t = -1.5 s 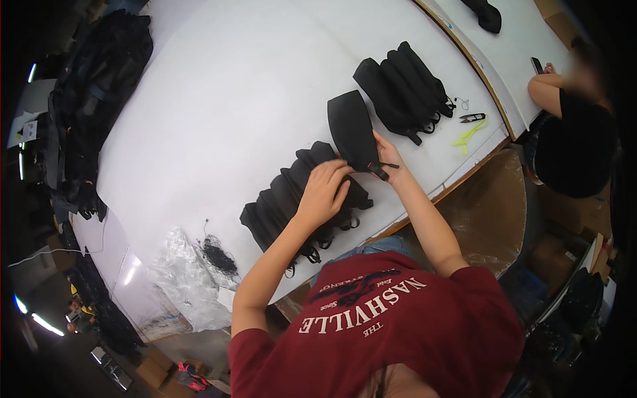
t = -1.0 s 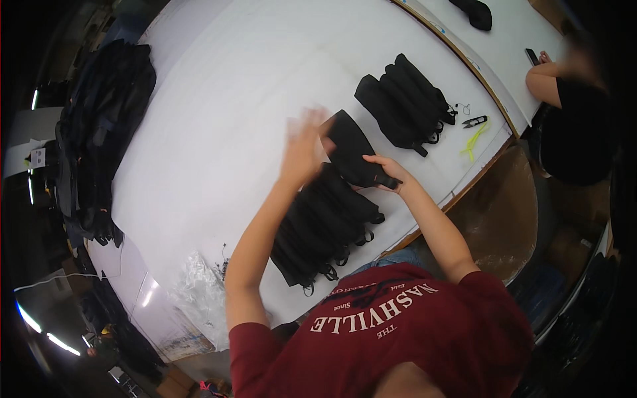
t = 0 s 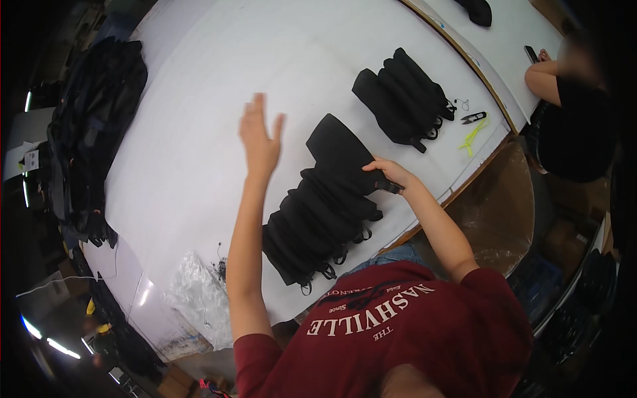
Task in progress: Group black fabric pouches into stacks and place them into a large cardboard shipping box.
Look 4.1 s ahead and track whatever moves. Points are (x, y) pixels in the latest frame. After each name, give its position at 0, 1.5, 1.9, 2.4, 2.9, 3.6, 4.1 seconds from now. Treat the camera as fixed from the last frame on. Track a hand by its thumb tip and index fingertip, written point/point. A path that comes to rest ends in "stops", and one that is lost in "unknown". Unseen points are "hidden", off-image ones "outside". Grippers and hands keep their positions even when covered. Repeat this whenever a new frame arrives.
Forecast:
black fabric pouch: (341, 152) (362, 154) (359, 179) (365, 173) (362, 170) (363, 172) (356, 179)
left hand: (286, 118)/(265, 100) (368, 218)/(368, 199) (363, 218)/(358, 190) (288, 234)/(256, 219) (238, 221)/(220, 212) (289, 254)/(271, 251) (293, 241)/(285, 236)
right hand: (365, 167)/(356, 161) (374, 171)/(370, 150) (369, 185)/(362, 172) (373, 178)/(367, 170) (372, 176)/(369, 168) (370, 178)/(366, 169) (360, 175)/(355, 167)

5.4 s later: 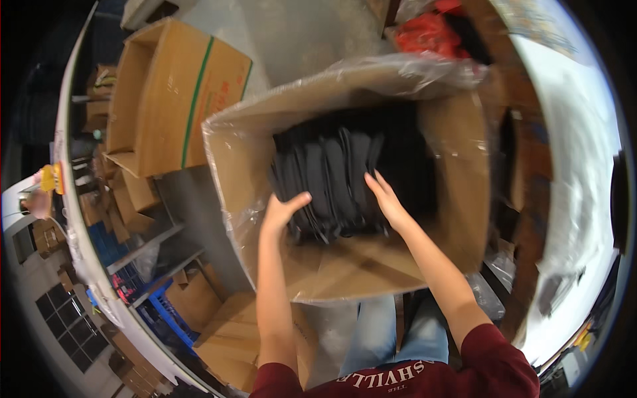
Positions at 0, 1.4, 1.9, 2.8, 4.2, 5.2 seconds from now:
long row of black pouches: (324, 182) (304, 143) (313, 140) hidden hidden hidden
pair of black pouches: (523, 372) (523, 372) (523, 372) (523, 372) (542, 355) (554, 335)
black fabric pouch: (519, 380) (519, 380) (519, 380) (519, 380) (542, 364) (543, 350)
black fabric pouch: (518, 382) (518, 382) (518, 382) (518, 382) (544, 371) (547, 362)
black fabric pouch: (516, 385) (516, 385) (516, 385) (516, 385) (539, 368) (537, 360)
left hand: (312, 196)/(298, 182) (344, 143)/(336, 126) (328, 268)/(333, 268) (519, 367)/(516, 363) (538, 348)/(549, 338) (543, 340)/(554, 327)
right hand: (370, 175)/(372, 170) (354, 130)/(353, 124) (403, 256)/(400, 245) (504, 388)/(505, 389) (535, 361)/(542, 361) (533, 352)/(547, 353)

